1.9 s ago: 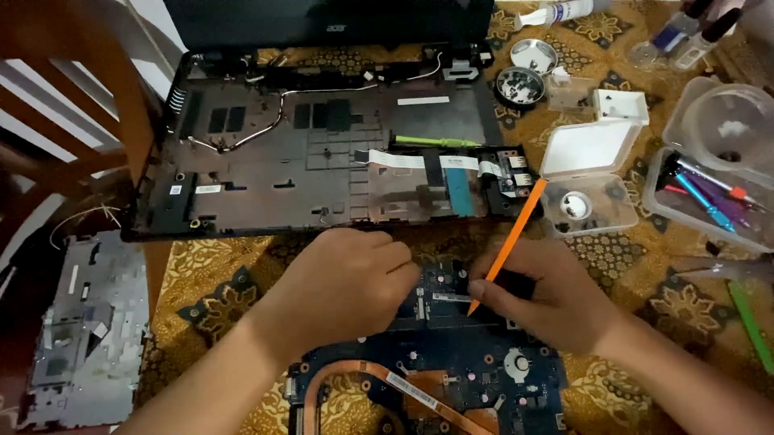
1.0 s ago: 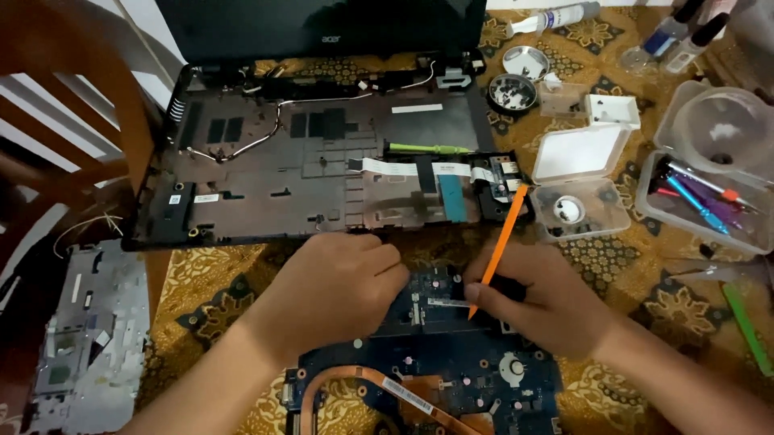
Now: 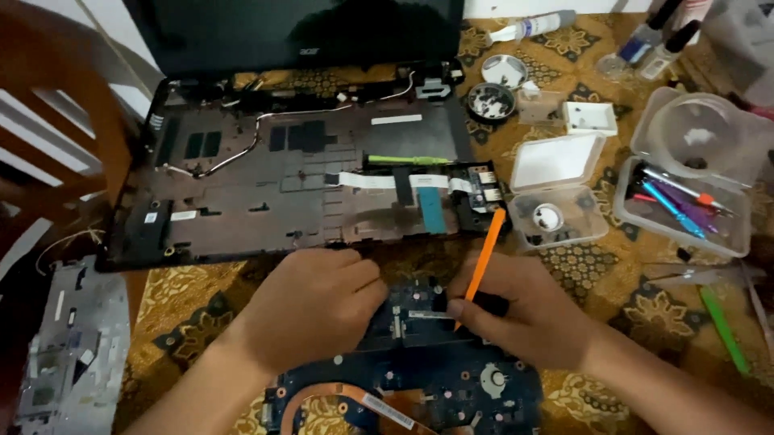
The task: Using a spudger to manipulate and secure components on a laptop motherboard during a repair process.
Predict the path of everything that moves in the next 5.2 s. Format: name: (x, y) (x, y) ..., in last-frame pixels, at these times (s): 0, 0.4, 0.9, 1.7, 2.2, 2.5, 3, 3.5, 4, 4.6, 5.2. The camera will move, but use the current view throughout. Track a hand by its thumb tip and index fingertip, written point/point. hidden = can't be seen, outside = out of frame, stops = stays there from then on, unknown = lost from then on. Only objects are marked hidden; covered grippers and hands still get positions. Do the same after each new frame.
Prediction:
orange plastic spudger: (480, 267) (753, 326) outside outside (437, 400) (653, 280) (555, 337) (546, 349) (546, 350) (542, 352) (539, 355)
thin metal tweezers: (759, 317) (759, 317) (748, 282) (588, 332) (369, 401) hidden hidden hidden hidden hidden hidden
left hand: (379, 287)/(376, 298) (380, 293)/(379, 298) (381, 301)/(387, 306) (388, 303)/(380, 311) (339, 431)/(407, 390) (346, 428)/(361, 414) (420, 413)/(434, 388) (437, 416)/(448, 398) (447, 410)/(445, 398) (437, 410)/(414, 415) (427, 428)/(405, 415)
right hand: (447, 300)/(450, 314) (624, 284)/(597, 288) (755, 329)/outside outside (387, 392)/(380, 397) (554, 294)/(508, 327) (487, 385)/(488, 397) (477, 393)/(479, 403) (485, 383)/(483, 399) (482, 379)/(475, 392) (477, 379)/(482, 403)

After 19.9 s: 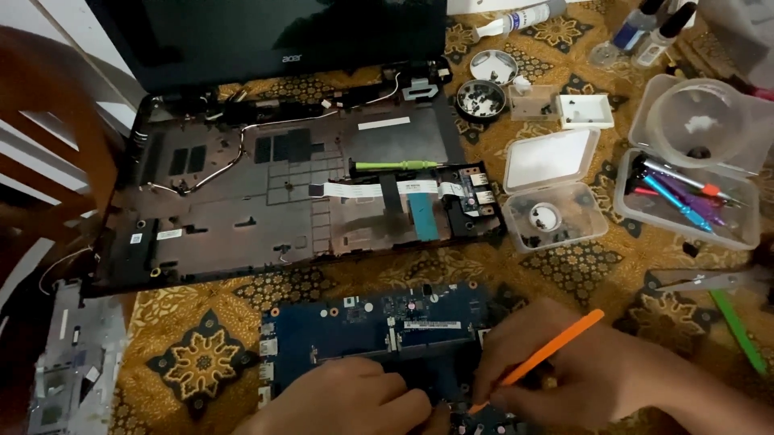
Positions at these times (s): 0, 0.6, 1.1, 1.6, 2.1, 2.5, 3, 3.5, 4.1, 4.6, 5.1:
orange plastic spudger: (536, 360) (537, 361) (541, 354) (541, 360) (540, 360) (541, 356) (561, 329) (676, 256) (596, 218) (482, 270) (507, 270)
left hand: outside/(414, 428) outside/(416, 422) outside/(414, 424) outside/(417, 426) outside/(410, 427) outside/(415, 424) outside/(447, 340) (374, 322)/(388, 278) (228, 199)/(246, 171) (254, 188)/(264, 165) (246, 174)/(258, 145)
right hand: (485, 392)/(476, 413) (483, 393)/(475, 411) (480, 381)/(473, 399) (485, 390)/(478, 411) (484, 393)/(479, 410) (486, 389)/(478, 407) (499, 350)/(477, 363) (606, 230)/(592, 227) (526, 189)/(511, 176) (438, 259)/(444, 248) (464, 250)/(458, 243)

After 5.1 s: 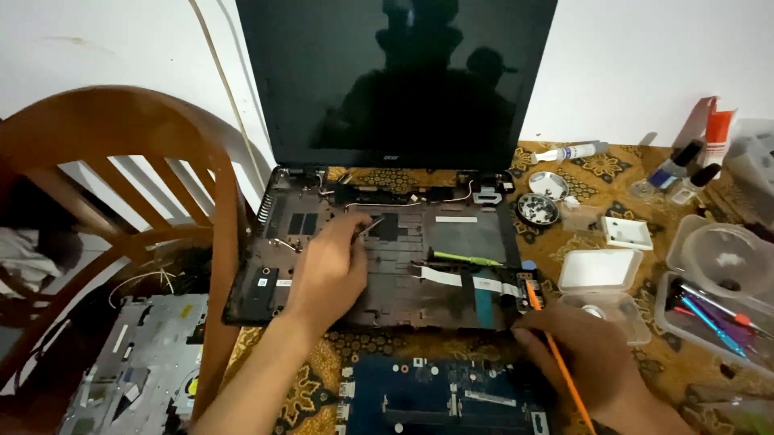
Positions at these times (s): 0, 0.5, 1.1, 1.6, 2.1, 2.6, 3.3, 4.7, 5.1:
orange plastic spudger: (560, 359) (561, 359) (560, 357) (565, 332) (433, 226) (418, 237) (414, 245) (420, 244) (420, 243)
thin metal tweezers: (366, 230) (357, 254) (347, 256) (348, 256) (343, 257) (345, 255) stops
left hand: (356, 242)/(368, 220) (370, 256)/(376, 246) (357, 262)/(365, 255) stops
right hand: (521, 334)/(516, 327) (521, 333)/(515, 327) (523, 336)/(514, 326) (521, 285)/(513, 270) (429, 230)/(429, 214) (439, 236)/(456, 238) (431, 244)/(434, 240) (437, 242)/(434, 236) (438, 240)/(438, 238)

